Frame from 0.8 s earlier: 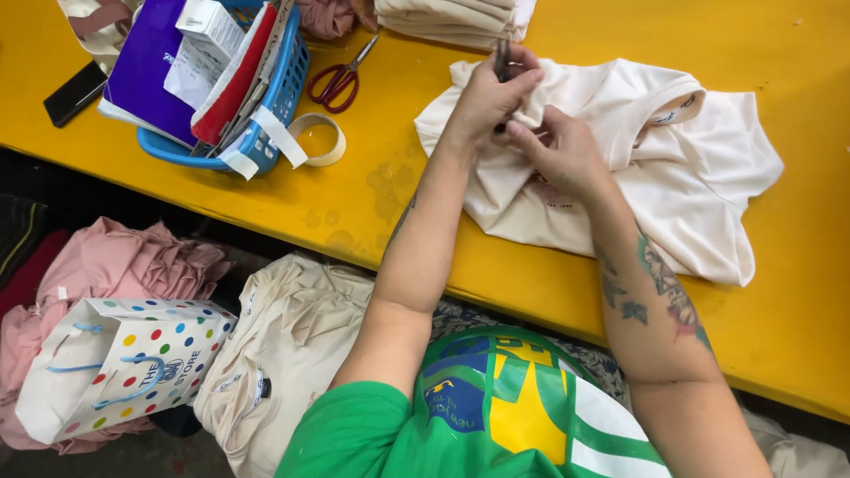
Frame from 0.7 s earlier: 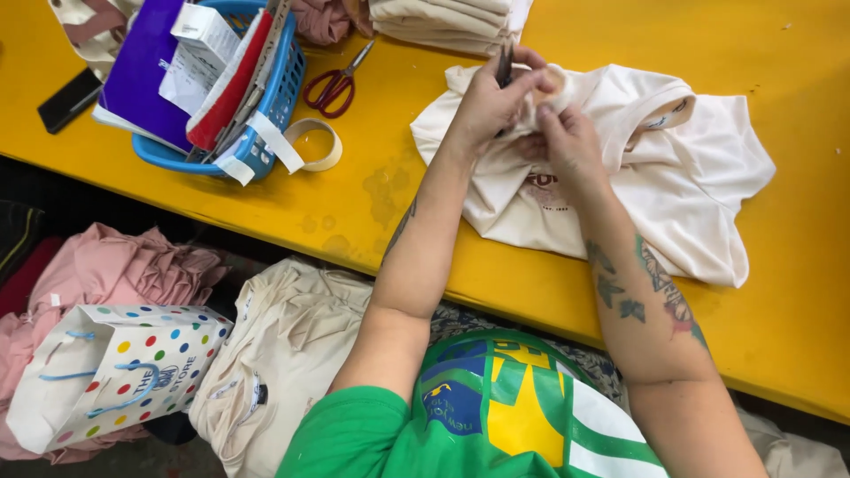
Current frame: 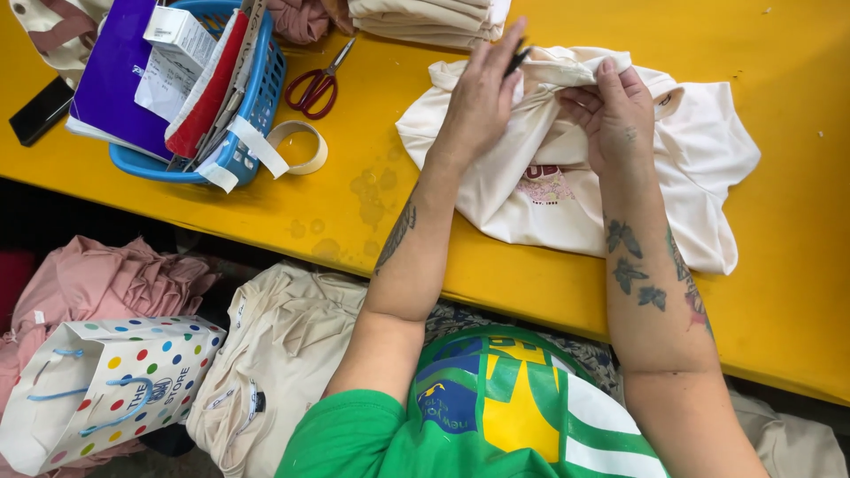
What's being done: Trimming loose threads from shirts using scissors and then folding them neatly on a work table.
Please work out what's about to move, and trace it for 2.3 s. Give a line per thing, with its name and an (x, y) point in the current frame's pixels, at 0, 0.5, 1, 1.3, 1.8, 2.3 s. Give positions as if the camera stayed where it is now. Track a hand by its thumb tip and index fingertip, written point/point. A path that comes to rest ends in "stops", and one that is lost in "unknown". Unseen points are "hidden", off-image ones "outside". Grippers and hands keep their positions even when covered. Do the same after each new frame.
small black thread snips: (513, 65) (552, 78) (556, 74) (557, 69) (558, 82) (544, 78)
left hand: (519, 75)/(520, 18) (552, 89)/(567, 41) (553, 87)/(570, 42) (557, 83)/(570, 36) (557, 98)/(573, 51) (566, 86)/(564, 24)
right hand: (606, 60)/(591, 66) (611, 58)/(592, 59) (577, 78)/(594, 49) (581, 76)/(603, 53) (585, 84)/(620, 51) (571, 82)/(597, 40)

